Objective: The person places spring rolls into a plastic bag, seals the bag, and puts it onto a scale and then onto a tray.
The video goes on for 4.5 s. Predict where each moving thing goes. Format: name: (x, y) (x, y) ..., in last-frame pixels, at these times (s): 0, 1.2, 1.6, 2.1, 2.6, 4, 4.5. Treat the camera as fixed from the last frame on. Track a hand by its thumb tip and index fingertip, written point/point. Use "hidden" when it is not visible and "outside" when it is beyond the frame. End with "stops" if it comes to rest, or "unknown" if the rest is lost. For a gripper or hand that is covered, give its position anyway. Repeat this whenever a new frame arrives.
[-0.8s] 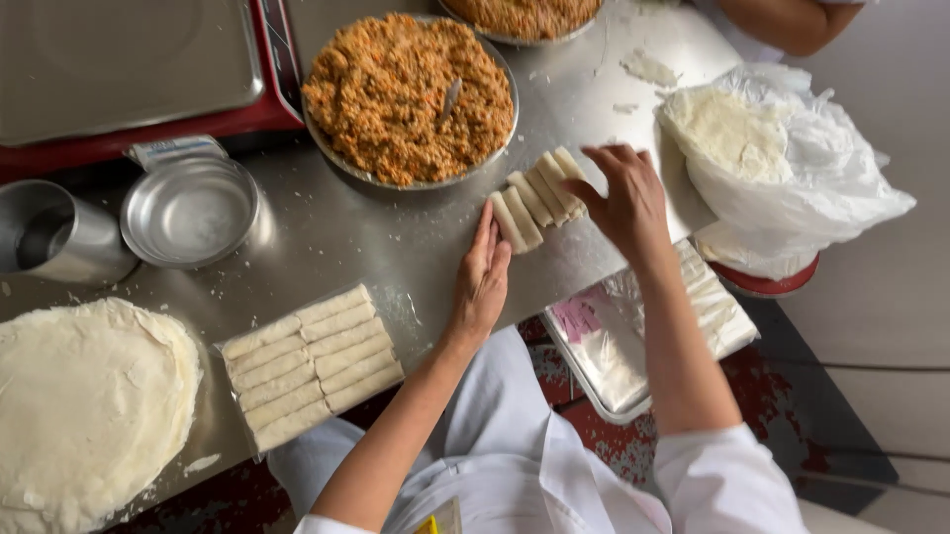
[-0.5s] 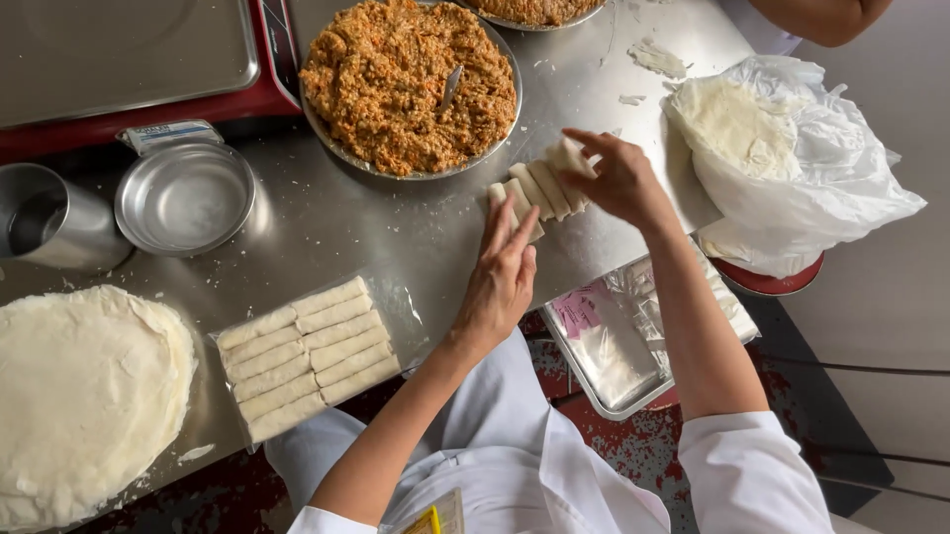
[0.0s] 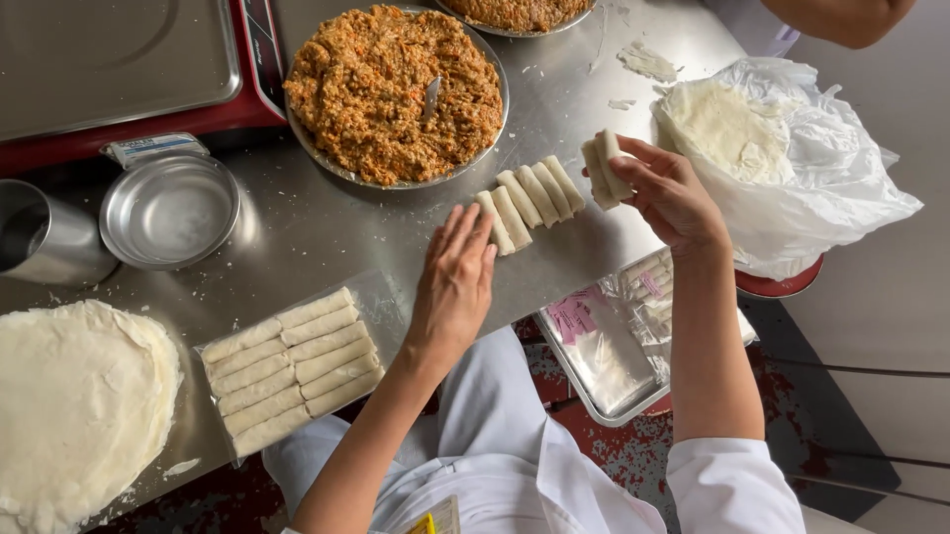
pair of spring rolls: (606, 169) (581, 182) (582, 177) (553, 189) (569, 194) (554, 184) (532, 192)
single spring roll: (537, 196) (552, 200) (550, 214) (540, 221) (535, 213) (519, 231) (444, 312)
left hand: (491, 251)/(491, 220) (552, 195)/(551, 170) (546, 204)/(552, 196) (537, 203)/(539, 192) (520, 227)/(533, 210) (511, 205)/(513, 185) (466, 313)/(454, 294)
right hand: (614, 161)/(602, 137) (580, 175)/(589, 144) (575, 175)/(590, 137) (571, 185)/(559, 169) (565, 204)/(573, 180) (555, 190)/(565, 174) (511, 210)/(522, 200)

